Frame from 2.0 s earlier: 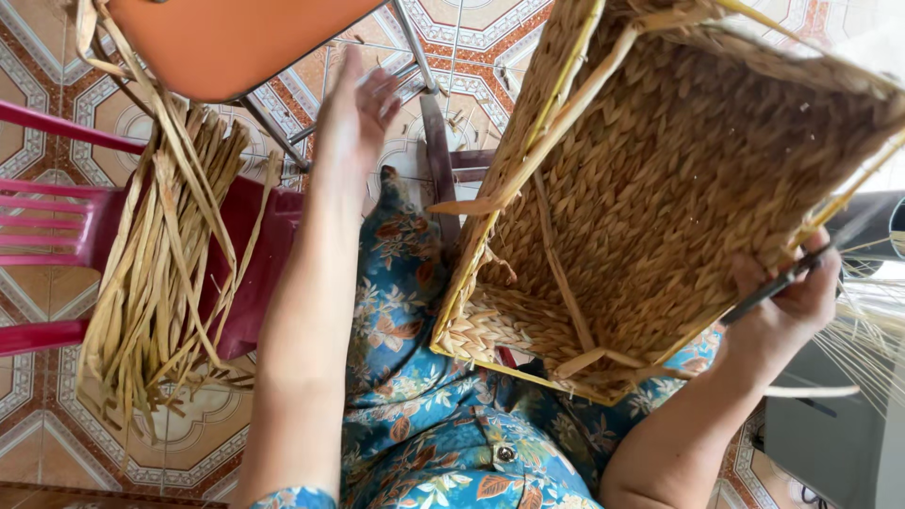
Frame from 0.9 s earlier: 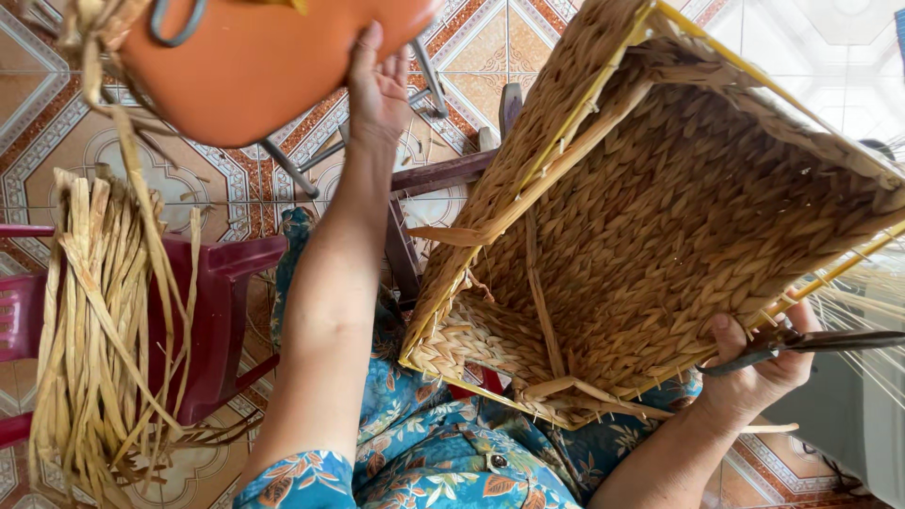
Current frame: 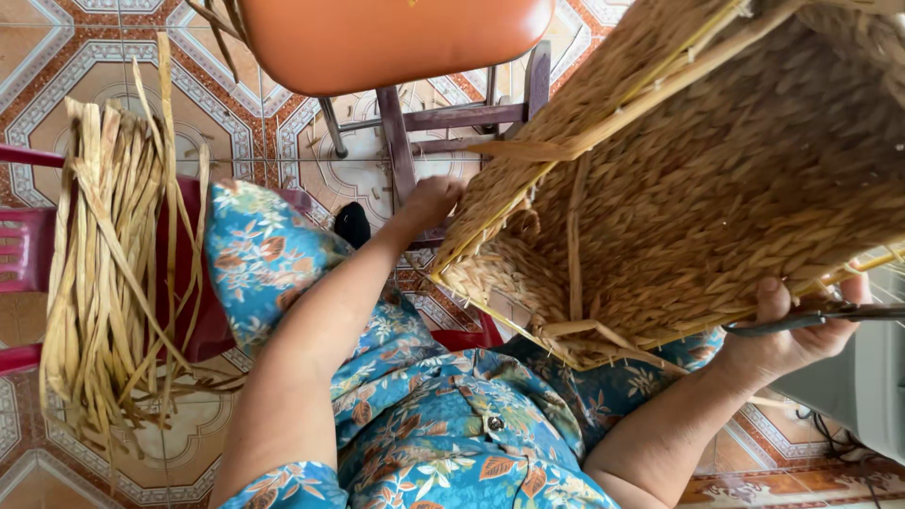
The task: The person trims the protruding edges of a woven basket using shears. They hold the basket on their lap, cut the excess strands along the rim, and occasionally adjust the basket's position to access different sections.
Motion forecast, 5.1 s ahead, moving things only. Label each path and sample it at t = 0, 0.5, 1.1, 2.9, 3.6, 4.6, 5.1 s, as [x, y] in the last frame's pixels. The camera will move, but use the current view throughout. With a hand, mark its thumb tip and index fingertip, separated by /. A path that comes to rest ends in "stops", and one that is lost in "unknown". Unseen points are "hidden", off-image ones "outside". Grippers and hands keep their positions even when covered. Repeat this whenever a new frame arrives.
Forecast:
woven rectangular basket: [686, 177] [732, 146] [774, 177] [491, 197] [478, 230] stops
metal shears: [820, 315] [853, 310] hidden [751, 159] [594, 345] [648, 364] [598, 332]
small dark purple wooden stool: [452, 156] [471, 136] [488, 196] hidden hidden hidden hidden
bunch of long dried strand ends: [583, 325] [611, 303] [717, 352] [545, 272] [544, 265] [560, 271] [550, 260]
left hand: [473, 179]/[465, 200] [475, 197]/[477, 179] [497, 238]/[491, 196] [374, 167]/[322, 116] [534, 288]/[525, 276] [574, 302]/[550, 288] [554, 285]/[536, 281]
right hand: [769, 278]/[849, 270] [815, 270]/[890, 274] [887, 329]/outside [726, 129]/[788, 85] [595, 398]/[603, 334] [667, 408]/[661, 353] [608, 381]/[613, 323]

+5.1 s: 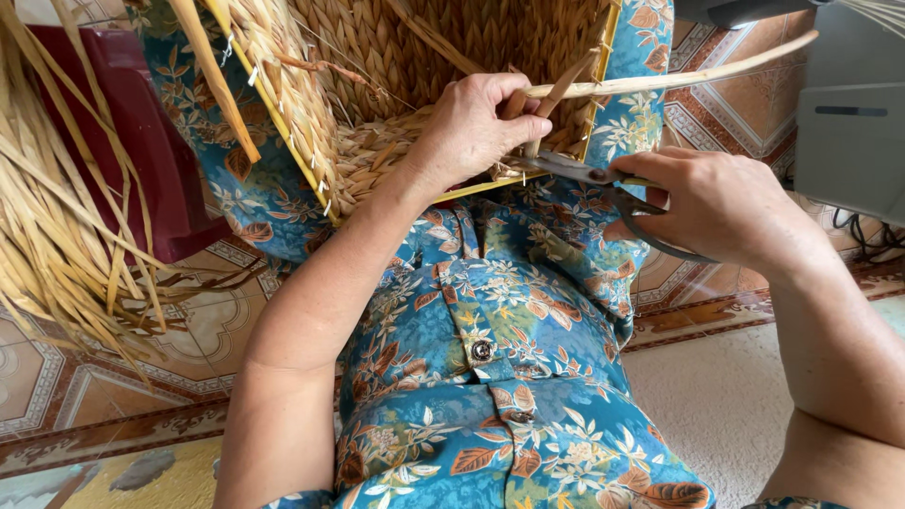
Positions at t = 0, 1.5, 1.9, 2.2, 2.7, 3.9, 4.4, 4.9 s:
woven rectangular basket: [421, 59] [421, 59] [421, 59] [421, 59] outside outside outside outside
metal shears: [601, 177] [611, 165] [603, 161] [597, 153] [588, 165] [396, 148] [404, 155] [456, 133]
bunch of long dried strand ends: [537, 93] [503, 69] [521, 73] [513, 65] outside [394, 88] [404, 98] [471, 97]
left hand: [546, 128]/[524, 126] [520, 97]/[517, 113] [546, 91]/[535, 105] [530, 88]/[530, 101] [452, 19]/[465, 28] [387, 101]/[400, 129] [398, 110]/[406, 138] [469, 128]/[480, 148]
right hand: [613, 230]/[618, 163] [621, 226]/[651, 169] [604, 224]/[650, 178] [602, 216]/[643, 170] [607, 224]/[614, 160] unknown

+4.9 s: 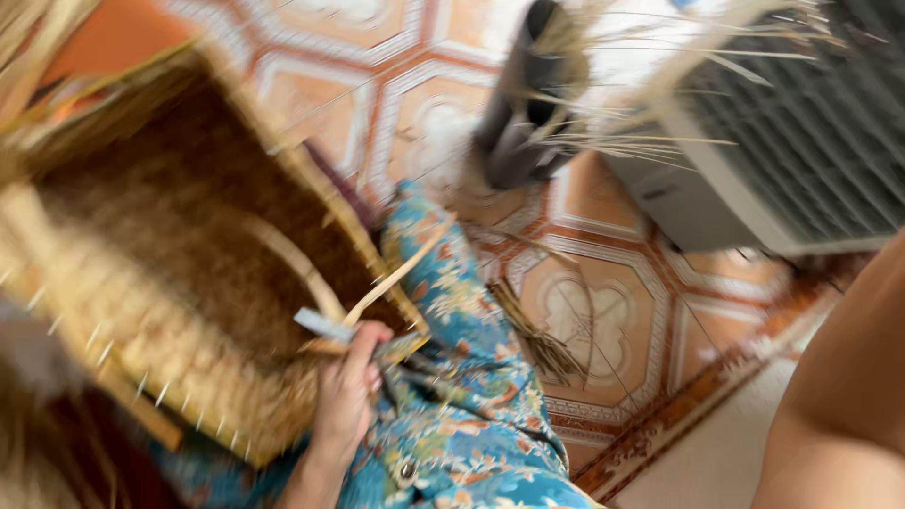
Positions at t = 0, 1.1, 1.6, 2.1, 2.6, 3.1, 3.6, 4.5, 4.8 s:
woven rectangular basket: [177, 262] [288, 231] [341, 320] stops
metal shears: [361, 339] [373, 356] [497, 282] [517, 343] [458, 347] [442, 353] [496, 307] [477, 309] [498, 307]
bunch of long dried strand ends: [346, 320] [265, 364] hidden hidden hidden hidden hidden hidden hidden
short dried strand stub: hidden hidden [367, 318] [367, 318] [367, 318] [367, 318] [380, 313] [342, 306] hidden
left hand: [368, 332]/[384, 341] [198, 458]/[231, 417] unknown
right hand: [819, 136]/[876, 106] [395, 385]/[380, 336] [506, 329]/[502, 275] [549, 386]/[519, 330] [495, 377]/[466, 328] [475, 379]/[446, 337] [541, 350]/[503, 290] [530, 313]/[502, 291] [541, 350]/[513, 289]

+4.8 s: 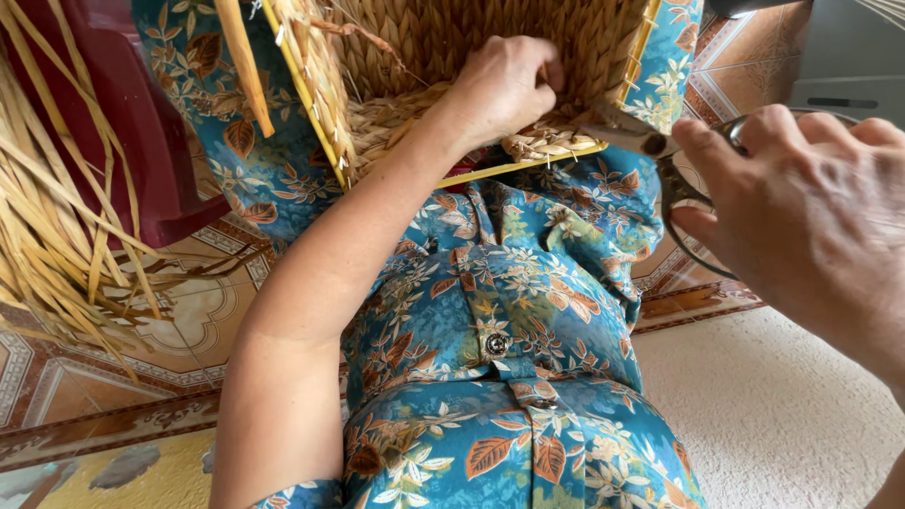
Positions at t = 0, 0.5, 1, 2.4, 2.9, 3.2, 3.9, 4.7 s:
metal shears: [656, 144] [631, 140] [612, 130] [559, 67] [610, 116] [576, 132] [522, 139] [556, 143]
left hand: [537, 88]/[546, 80] [550, 96]/[541, 85] [544, 99]/[537, 81] [531, 70]/[523, 55] outside [438, 25]/[435, 28] [452, 39]/[452, 38] [448, 25]/[453, 22]
right hand: [678, 217]/[690, 131] [647, 216]/[688, 147] [627, 187]/[674, 153] [588, 127]/[589, 122] [622, 207]/[635, 113] [605, 223]/[603, 124] [508, 173]/[533, 127] [574, 203]/[576, 127]

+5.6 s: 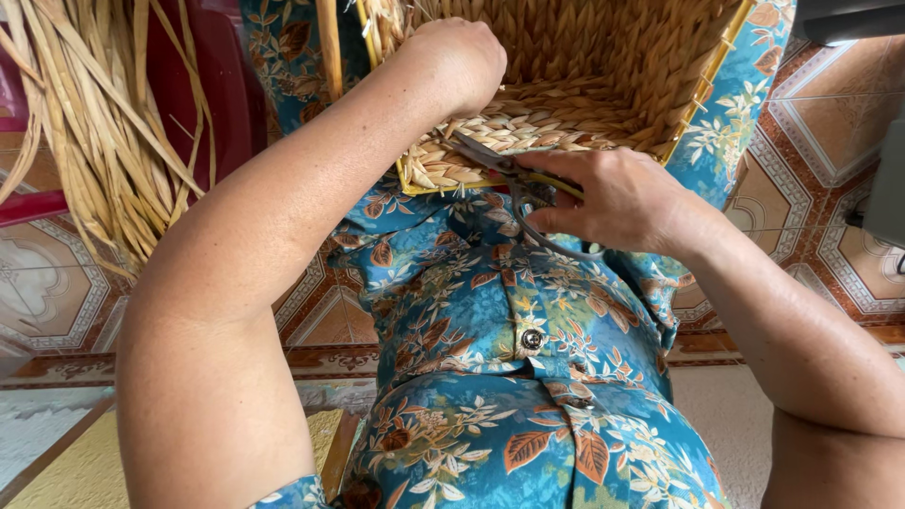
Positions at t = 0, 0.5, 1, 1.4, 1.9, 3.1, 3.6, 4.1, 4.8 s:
metal shears: [512, 170] [517, 171] [527, 166] [520, 161] [509, 155] [496, 135] [543, 124] [572, 97] [733, 142]
left hand: [453, 91]/[462, 82] [464, 83]/[469, 71] [431, 126]/[444, 98] [429, 116]/[444, 91] [444, 115]/[450, 88] [455, 87]/[454, 67] [459, 86]/[458, 65] [456, 61]/[456, 42] [515, 63]/[523, 61]
right hand: [533, 226]/[520, 155] [549, 233]/[533, 155] [556, 229]/[532, 150] [550, 224]/[533, 148] [536, 207]/[520, 144] [503, 167]/[495, 122] [538, 171]/[552, 95] [585, 148]/[590, 84] [737, 212]/[746, 140]

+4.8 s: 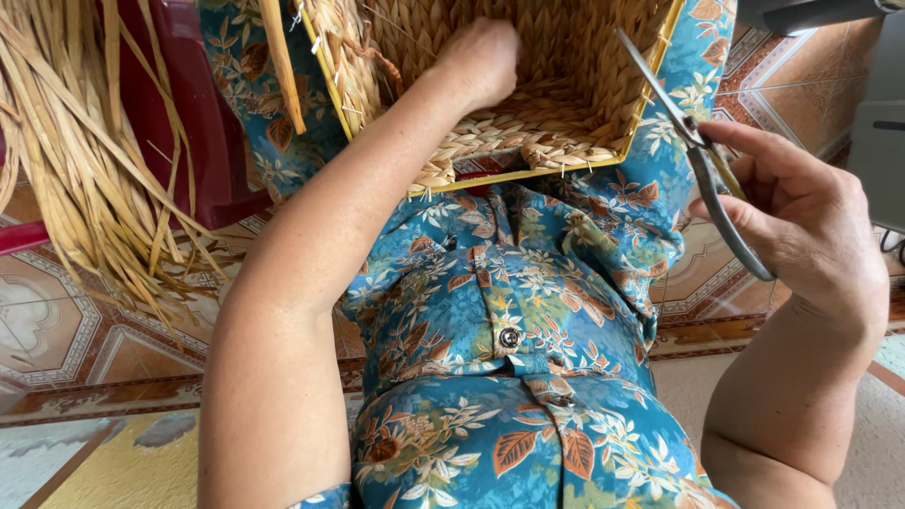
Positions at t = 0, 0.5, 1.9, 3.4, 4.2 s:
metal shears: [693, 134] [671, 161] [545, 180] [683, 219] [667, 193]
left hand: [487, 72]/[495, 70] [484, 91]/[483, 88] [471, 65]/[469, 74] [587, 152]/[578, 146] [530, 66]/[546, 51]
right hand: [703, 201]/[705, 131] [690, 228]/[690, 156] [580, 221]/[568, 165] [703, 277]/[701, 211] [685, 255]/[686, 188]

